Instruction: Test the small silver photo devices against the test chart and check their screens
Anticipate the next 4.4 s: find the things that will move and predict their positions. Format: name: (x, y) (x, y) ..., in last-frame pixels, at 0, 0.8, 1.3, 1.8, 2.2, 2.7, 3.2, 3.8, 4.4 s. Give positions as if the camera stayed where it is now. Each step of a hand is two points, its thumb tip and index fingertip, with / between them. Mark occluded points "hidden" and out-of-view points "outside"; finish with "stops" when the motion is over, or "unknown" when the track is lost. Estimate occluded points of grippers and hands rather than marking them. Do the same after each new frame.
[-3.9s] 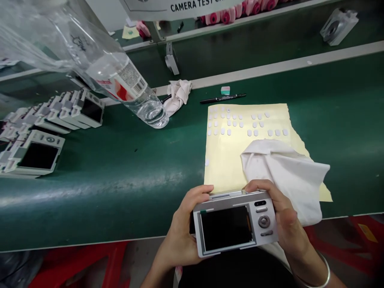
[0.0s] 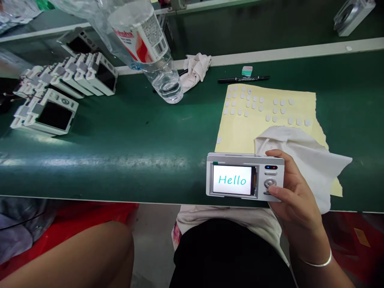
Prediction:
silver flip-screen digital camera: (245, 178) (249, 184) (252, 176) (253, 175) (254, 175) (254, 175) (250, 181) (245, 183) (247, 182)
right hand: (266, 183)/(269, 153) (276, 183)/(270, 154) (263, 190)/(278, 158) (263, 193)/(278, 160) (261, 193)/(277, 161) (263, 192)/(279, 160) (277, 180)/(272, 150) (270, 182)/(264, 149) (272, 181)/(267, 151)

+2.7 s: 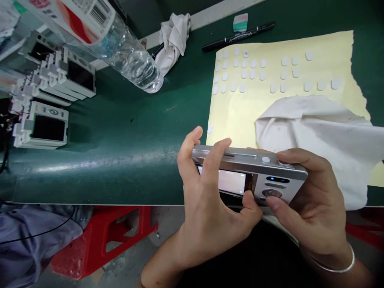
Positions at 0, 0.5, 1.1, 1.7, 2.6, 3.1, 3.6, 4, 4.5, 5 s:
silver flip-screen digital camera: (249, 176) (245, 183) (237, 187) (241, 185) (240, 185) (241, 186) (240, 185) (239, 185) (244, 190) (243, 190)
left hand: (251, 186)/(237, 143) (241, 231)/(191, 149) (226, 205)/(189, 153) (226, 202)/(195, 154) (233, 209)/(201, 156) (234, 209)/(203, 156) (235, 211)/(203, 157) (234, 209)/(203, 158) (236, 215)/(207, 163) (235, 212)/(207, 161)
right hand: (264, 194)/(282, 157) (282, 181)/(275, 139) (272, 183)/(263, 138) (275, 183)/(269, 138) (273, 185)/(268, 142) (273, 175)/(270, 144) (271, 174)/(267, 144) (270, 176)/(267, 145) (270, 176)/(267, 155) (269, 176)/(265, 152)

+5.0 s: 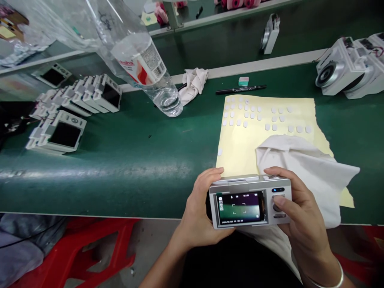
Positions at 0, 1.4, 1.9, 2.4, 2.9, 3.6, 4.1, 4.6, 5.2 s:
silver flip-screen digital camera: (251, 202) (249, 202) (249, 202) (249, 202) (249, 201) (249, 201) (249, 200) (249, 206) (250, 222)
left hand: (242, 224)/(224, 177) (237, 218)/(223, 176) (236, 218)/(224, 176) (235, 218)/(223, 176) (236, 218)/(223, 175) (234, 217)/(222, 174) (235, 217)/(222, 174) (246, 236)/(222, 173) (236, 240)/(261, 169)
right hand: (270, 192)/(266, 173) (269, 189)/(264, 171) (269, 190)/(265, 171) (274, 187)/(265, 168) (272, 187)/(264, 167) (274, 188)/(266, 168) (274, 188)/(265, 167) (269, 186)/(258, 170) (262, 194)/(249, 176)

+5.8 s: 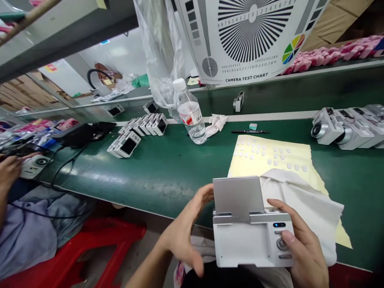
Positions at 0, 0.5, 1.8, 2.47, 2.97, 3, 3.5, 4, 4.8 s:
silver flip-screen digital camera: (251, 232) (260, 249) (257, 250) (260, 245) (320, 258) (324, 259) (328, 239) (289, 258) (321, 253)
left hand: outside/(219, 183) (224, 245)/(224, 224) (236, 287)/(222, 211) (241, 282)/(221, 214) (223, 286)/(236, 245) outside/(238, 244) (237, 222)/(235, 195) (181, 227)/(213, 194) (180, 247)/(200, 189)
right hand: (278, 220)/(270, 201) (296, 261)/(283, 238) outside/(279, 210) (355, 251)/(274, 200) unknown

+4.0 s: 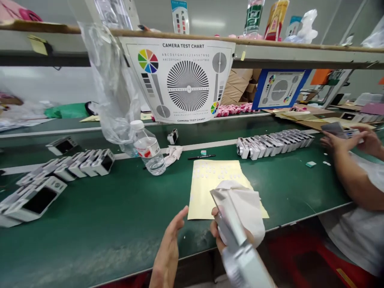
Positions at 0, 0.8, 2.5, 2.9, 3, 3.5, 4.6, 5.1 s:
silver flip-screen digital camera: (239, 240) (254, 227) (198, 197) (195, 191) (194, 191) (190, 185) hidden (187, 155)
left hand: (150, 259)/(179, 216) (153, 270)/(167, 210) unknown
right hand: (232, 221)/(211, 215) (227, 209)/(208, 209) (177, 189)/(148, 204) unknown

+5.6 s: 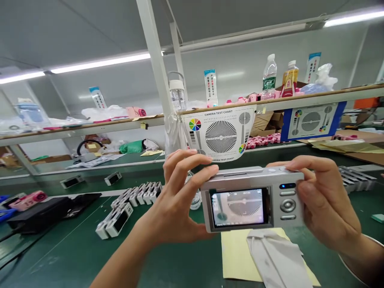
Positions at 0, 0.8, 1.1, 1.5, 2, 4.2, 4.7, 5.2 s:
silver flip-screen digital camera: (252, 200) hidden hidden hidden hidden (251, 276) outside (244, 281)

